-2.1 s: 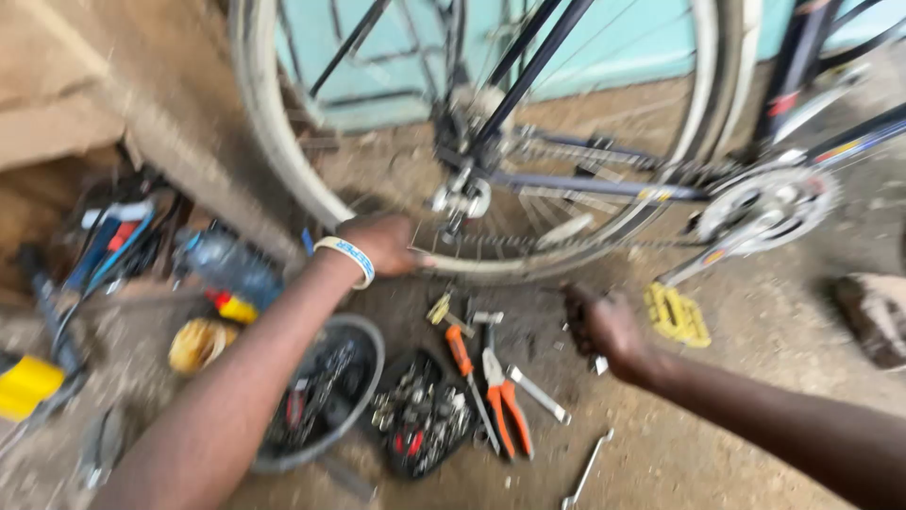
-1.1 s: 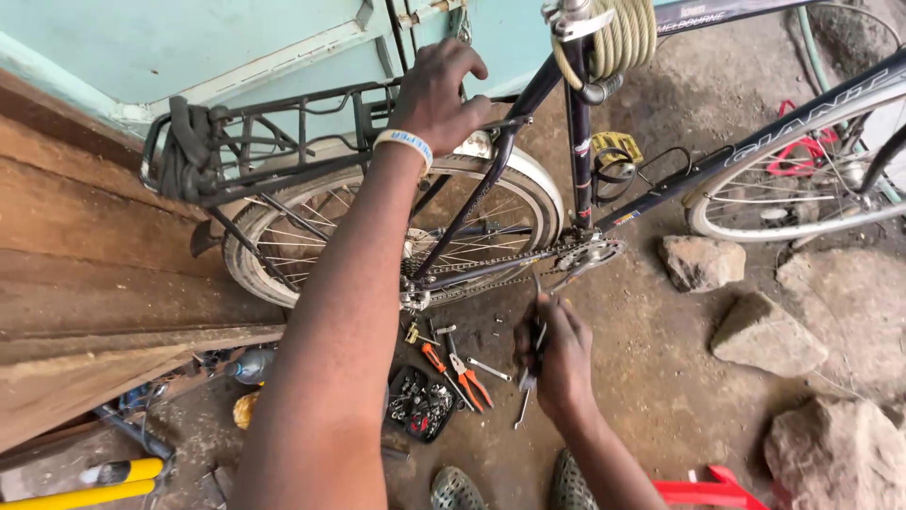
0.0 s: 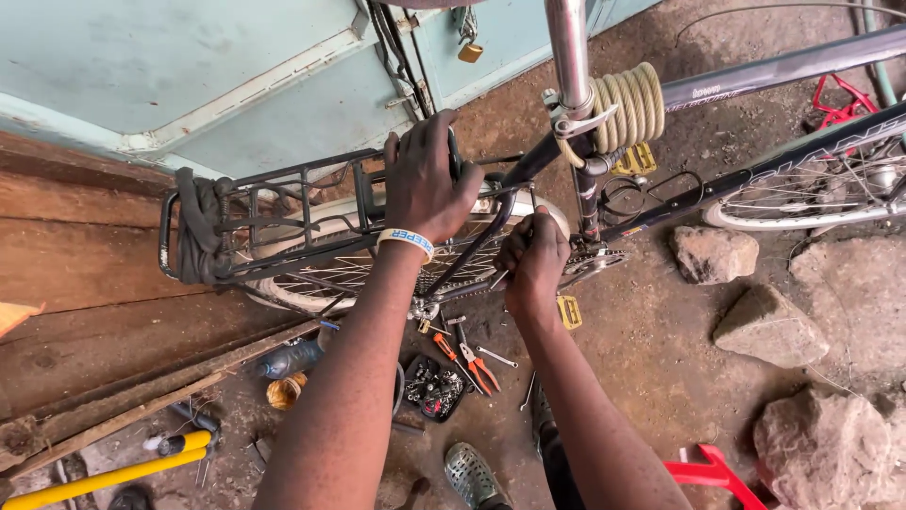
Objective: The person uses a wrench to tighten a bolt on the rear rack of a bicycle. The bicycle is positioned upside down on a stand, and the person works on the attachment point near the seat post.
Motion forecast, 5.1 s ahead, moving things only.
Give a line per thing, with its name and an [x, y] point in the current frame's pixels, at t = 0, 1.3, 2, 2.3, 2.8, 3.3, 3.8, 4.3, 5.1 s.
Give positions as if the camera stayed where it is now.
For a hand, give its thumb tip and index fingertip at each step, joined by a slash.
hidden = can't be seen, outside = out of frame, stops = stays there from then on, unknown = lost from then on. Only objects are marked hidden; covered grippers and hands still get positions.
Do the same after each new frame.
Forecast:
folding hex key multi-tool: [512, 258] [549, 231] [542, 231] [537, 234] [542, 228] [541, 232] [538, 234] [530, 233] [559, 243]
left hand: [470, 172]/[458, 118] [476, 176]/[465, 121] [515, 193]/[527, 191] [508, 187]/[518, 193] [507, 191]/[523, 187] [506, 190]/[524, 186] [507, 189]/[523, 182] [505, 192]/[525, 186] [568, 228]/[550, 231]
right hand: [534, 211]/[522, 230] [519, 218]/[540, 240] [554, 196]/[536, 236] [547, 199]/[546, 236] [550, 205]/[538, 235] [547, 203]/[543, 236] [543, 207]/[548, 238] [545, 197]/[535, 236] [570, 233]/[563, 238]

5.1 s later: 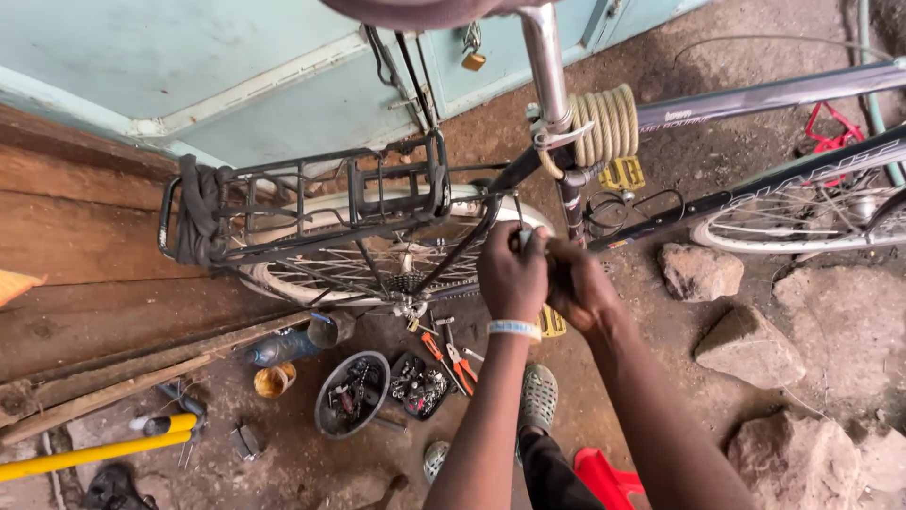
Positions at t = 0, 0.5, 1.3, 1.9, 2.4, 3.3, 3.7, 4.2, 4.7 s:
folding hex key multi-tool: [529, 244] [524, 263] [528, 252] [535, 260] [519, 235] [529, 239] [536, 263] [523, 234] [519, 262]
left hand: [537, 231]/[522, 232] [516, 222]/[520, 219] [520, 205]/[518, 213] [521, 205]/[525, 209] [527, 201]/[528, 199] [523, 196]/[522, 198] [523, 192]/[526, 194] [524, 196]/[518, 198] [479, 160]/[479, 146]
right hand: [539, 236]/[533, 240] [534, 229]/[515, 257] [529, 219]/[516, 234] [546, 207]/[509, 228] [504, 218]/[509, 227] [515, 243]/[532, 241] [533, 211]/[508, 221] [491, 224]/[517, 229] [536, 215]/[504, 197]

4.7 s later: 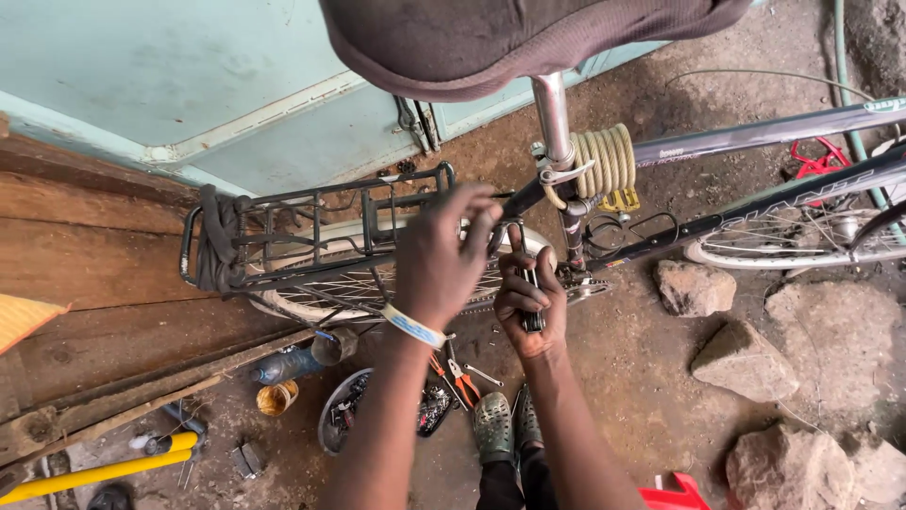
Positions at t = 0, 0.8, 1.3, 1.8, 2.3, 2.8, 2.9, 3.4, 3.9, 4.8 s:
folding hex key multi-tool: [529, 292] [509, 293] [531, 256] [546, 294] [529, 293] [531, 271] [531, 282] [536, 292] [520, 275] [530, 258]
left hand: [496, 202]/[494, 187] [448, 197]/[436, 177] stops
right hand: [545, 248]/[516, 231] [521, 244]/[516, 261] [505, 238]/[517, 256] [525, 257]/[513, 258] [532, 248]/[524, 257] [503, 254]/[522, 269] [515, 242]/[515, 261] [533, 250]/[531, 240] [525, 251]/[515, 256] [506, 277]/[522, 261]

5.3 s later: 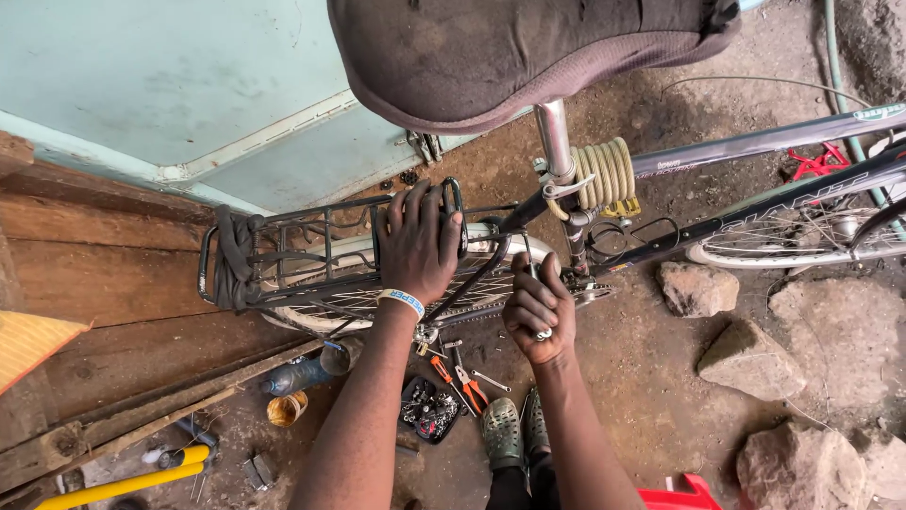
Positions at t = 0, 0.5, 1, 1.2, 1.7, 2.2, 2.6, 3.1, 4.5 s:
folding hex key multi-tool: [538, 303] [541, 297] [520, 305] [537, 288] [493, 319] [527, 314] [528, 304] stops
right hand: [551, 256]/[528, 251] [520, 261]/[515, 269] [536, 259]/[519, 282] [509, 272]/[533, 276] [495, 272]/[472, 288] [537, 255]/[522, 283] [525, 244]/[517, 280] [529, 246]/[521, 284] [534, 244]/[537, 285]

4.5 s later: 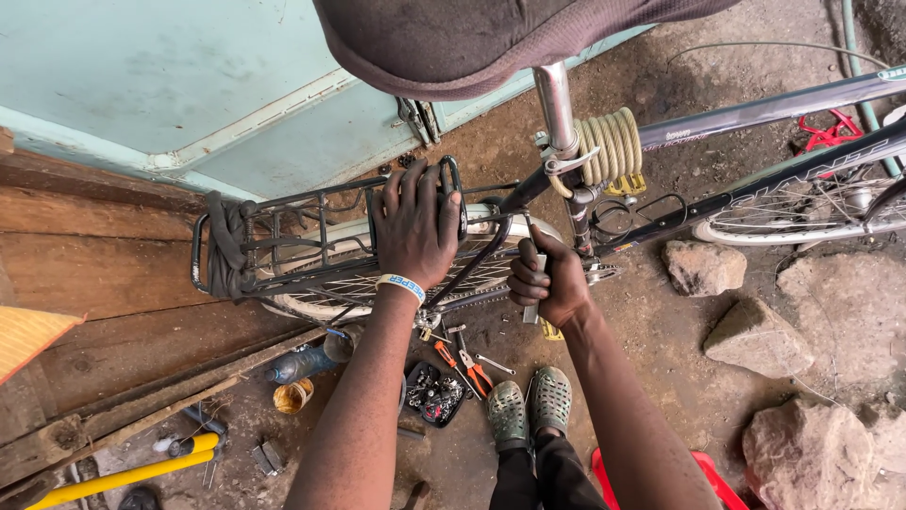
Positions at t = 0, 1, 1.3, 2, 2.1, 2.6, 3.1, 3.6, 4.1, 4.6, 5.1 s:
folding hex key multi-tool: [535, 289] [538, 278] [538, 265] [537, 287] [533, 278] [533, 288] [542, 269] [534, 284] [529, 287] [539, 270] [540, 292]
right hand: [535, 226]/[539, 269] [553, 248]/[520, 249] [513, 258]/[538, 271] [530, 250]/[511, 268] [525, 256]/[520, 271] [545, 249]/[505, 249] [515, 260]/[527, 275] [537, 255]/[502, 260] [547, 254]/[501, 256] [522, 257]/[533, 259] [538, 249]/[519, 263]

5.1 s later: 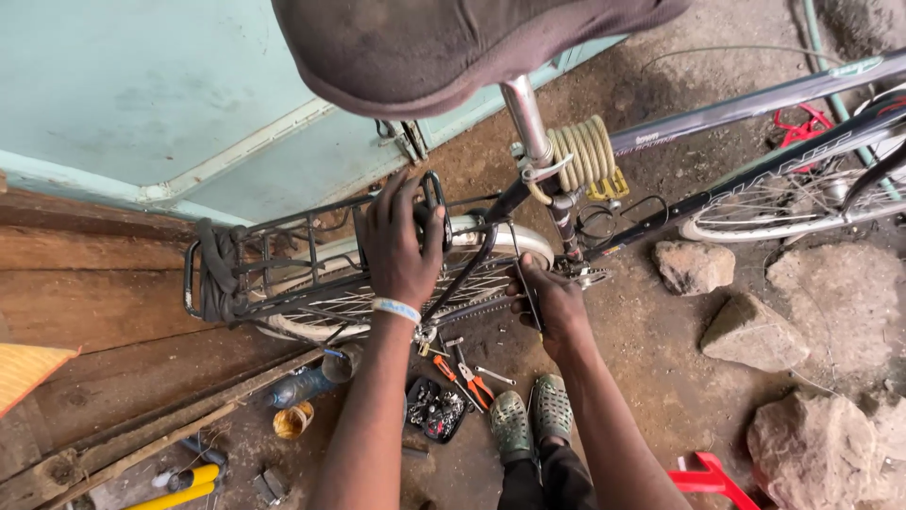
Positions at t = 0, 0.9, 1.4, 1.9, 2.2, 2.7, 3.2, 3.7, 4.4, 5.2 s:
folding hex key multi-tool: [529, 295] [530, 264] [528, 280] [536, 271] [536, 276] [540, 276] [541, 276] [533, 278] stops
left hand: [440, 205]/[422, 182] [520, 224]/[527, 220] [519, 219]/[522, 217] [518, 222]/[522, 218] [522, 217]/[522, 214] [514, 224]/[524, 222] [516, 224]/[527, 221] [516, 218]/[530, 215] [520, 217]/[524, 218] [517, 220]/[522, 216]
right hand: [525, 253]/[507, 268] [521, 259]/[517, 278] [531, 257]/[512, 272] [541, 255]/[533, 260] [541, 254]/[516, 276] [529, 266]/[533, 263] [530, 274]/[537, 262] [528, 258]/[519, 267] [533, 240]/[533, 272] [528, 247]/[514, 273]

